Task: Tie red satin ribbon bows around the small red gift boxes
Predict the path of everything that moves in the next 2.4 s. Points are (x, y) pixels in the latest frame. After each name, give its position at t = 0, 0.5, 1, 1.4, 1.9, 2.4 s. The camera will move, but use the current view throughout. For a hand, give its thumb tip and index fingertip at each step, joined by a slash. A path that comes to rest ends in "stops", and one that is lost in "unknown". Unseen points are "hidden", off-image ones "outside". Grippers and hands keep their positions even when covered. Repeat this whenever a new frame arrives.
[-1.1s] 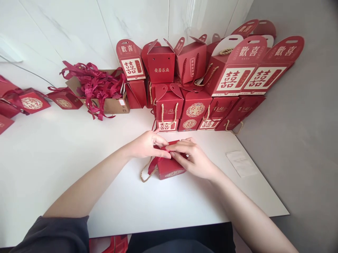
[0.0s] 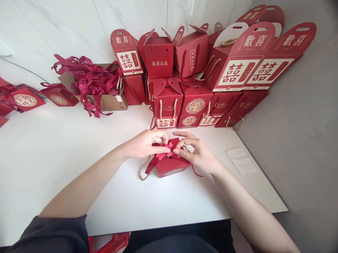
red satin ribbon: (168, 150) (171, 153) (169, 157) (171, 155) (173, 152) (175, 153)
left hand: (171, 151)/(166, 149) (158, 142)/(149, 146) (159, 156)/(147, 162) (164, 154)/(156, 158) (154, 165)/(151, 167) (175, 159)/(173, 160)
right hand: (174, 152)/(174, 154) (193, 137)/(191, 149) (183, 165)/(190, 165) (184, 150)/(189, 157) (186, 149)/(196, 157) (185, 151)/(194, 158)

